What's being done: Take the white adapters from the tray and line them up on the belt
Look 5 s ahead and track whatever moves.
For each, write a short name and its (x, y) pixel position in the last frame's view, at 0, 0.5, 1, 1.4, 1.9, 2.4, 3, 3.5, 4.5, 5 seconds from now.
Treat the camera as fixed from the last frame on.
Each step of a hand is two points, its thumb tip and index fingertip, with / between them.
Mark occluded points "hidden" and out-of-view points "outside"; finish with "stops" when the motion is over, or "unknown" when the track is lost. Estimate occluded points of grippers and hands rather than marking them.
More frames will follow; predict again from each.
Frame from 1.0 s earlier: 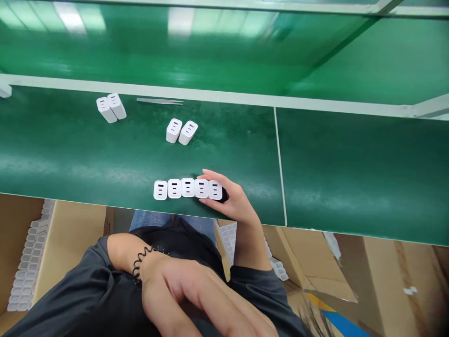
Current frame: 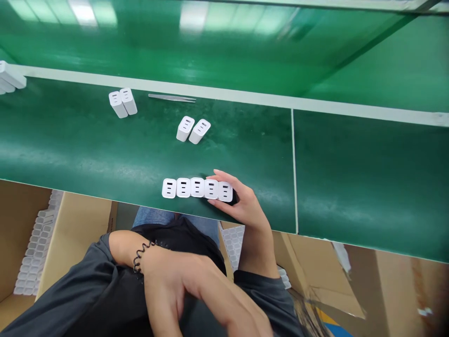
row of four white adapters: (191, 188) (191, 189) (191, 188) (190, 187) (190, 188) (202, 189) (197, 191) (200, 193) (168, 162) (128, 188)
single white adapter: (225, 192) (226, 193) (225, 192) (226, 193) (226, 193) (226, 191) (226, 195) (226, 196) (216, 194) (216, 194)
right hand: (210, 199)/(214, 171) (210, 199)/(214, 172) (211, 200)/(215, 171) (210, 198)/(217, 171) (211, 199)/(216, 172) (216, 206)/(227, 170) (215, 203)/(222, 175) (215, 203)/(224, 175) (205, 186)/(201, 168) (135, 198)/(93, 171)

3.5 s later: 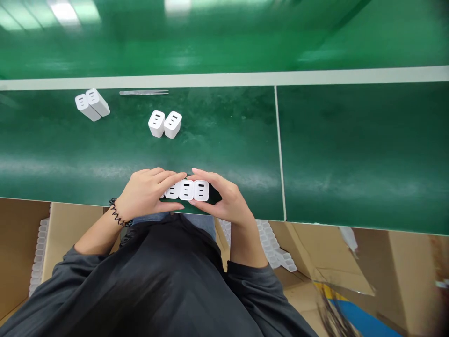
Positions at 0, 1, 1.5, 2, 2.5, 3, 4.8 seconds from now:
row of four white adapters: (176, 190) (138, 163) (107, 191) (32, 248) (62, 244) (69, 270) hidden
left hand: (185, 205)/(185, 176) (113, 159)/(130, 144) (84, 171)/(107, 170) (24, 276)/(39, 256) (51, 313)/(65, 306) (53, 313)/(62, 305) (79, 237)/(85, 225)
right hand: (191, 199)/(192, 170) (173, 184)/(158, 168) (106, 203)/(47, 184) (47, 244)/outside (66, 241)/(58, 251) (76, 269)/(73, 272) (153, 201)/(147, 185)

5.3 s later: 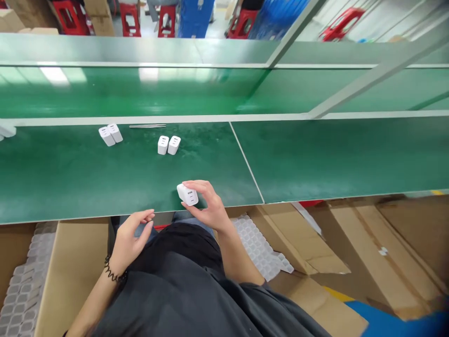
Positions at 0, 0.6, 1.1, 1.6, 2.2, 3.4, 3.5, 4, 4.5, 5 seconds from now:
single white adapter: (188, 194) (97, 233) outside outside hidden hidden hidden hidden hidden hidden
pair of white adapters: (110, 135) (110, 135) (110, 135) (110, 135) (110, 135) (122, 139) (123, 137) (108, 157) (105, 156) (85, 158)
pair of white adapters: (168, 145) (168, 145) (168, 145) (168, 145) (168, 145) (167, 151) (167, 150) (123, 155) (120, 153) (101, 156)
left hand: (149, 223)/(152, 213) (133, 233)/(118, 219) (75, 279)/(46, 276) outside (34, 306)/(26, 315) (130, 140)/(123, 128) (132, 141)/(126, 131) (119, 163)/(115, 146) (119, 160)/(113, 144) (99, 164)/(86, 142)
right hand: (185, 202)/(185, 187) (141, 230)/(128, 211) (80, 267)/(69, 265) (84, 227)/(74, 221) (80, 227)/(69, 228) (160, 153)/(160, 140) (162, 153)/(160, 141) (120, 159)/(115, 148) (122, 161)/(113, 145) (104, 161)/(96, 144)

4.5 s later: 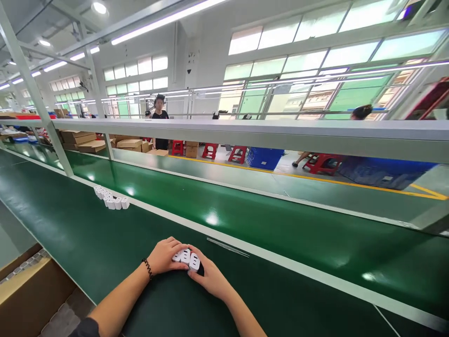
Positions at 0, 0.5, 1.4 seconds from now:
pair of white adapters: (177, 255) (159, 246) (145, 213)
pair of white adapters: (191, 259) (172, 251) (156, 218)
left hand: (189, 270)/(188, 247) (168, 262)/(169, 233) (139, 211)/(137, 206)
right hand: (192, 273)/(188, 247) (173, 260)/(173, 237) (153, 223)/(158, 214)

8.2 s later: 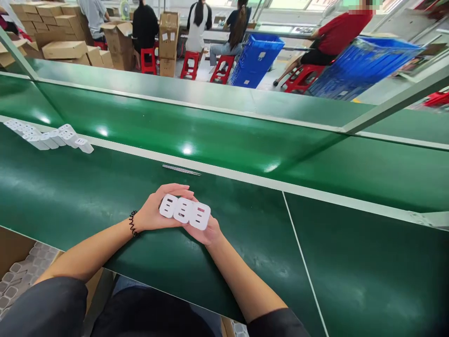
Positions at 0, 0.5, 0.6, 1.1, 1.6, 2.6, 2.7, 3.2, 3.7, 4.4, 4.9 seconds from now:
row of three white adapters: (184, 211) (182, 197) (183, 194) (186, 197) (177, 204) (175, 202) (175, 202) (176, 204) stops
left hand: (187, 227)/(184, 188) (182, 211)/(179, 188) (180, 207)/(178, 188) (172, 215)/(181, 188) (164, 222)/(175, 193) (171, 216)/(177, 190) (172, 215)/(177, 191) (164, 212)/(176, 190) (166, 214)/(178, 191) (168, 214)/(179, 197) (169, 213)/(180, 196)
right hand: (194, 214)/(180, 198) (191, 198)/(186, 190) (196, 192)/(193, 188) (194, 200)/(198, 185) (182, 208)/(189, 197) (189, 213)/(185, 195) (189, 214)/(184, 198) (184, 217)/(182, 196) (177, 215)/(178, 195) stops

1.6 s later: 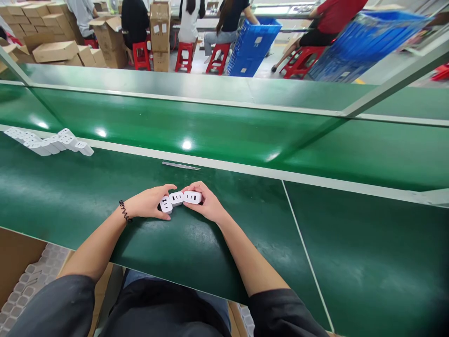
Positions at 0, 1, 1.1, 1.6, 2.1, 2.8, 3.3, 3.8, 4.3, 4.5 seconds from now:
left hand: (168, 218)/(176, 189) (174, 211)/(178, 187) (174, 211)/(179, 187) (166, 209)/(177, 186) (169, 210)/(179, 187) stops
right hand: (184, 203)/(190, 192) (191, 208)/(186, 191) (191, 209)/(185, 193) (187, 212)/(183, 191) (179, 210)/(179, 191) stops

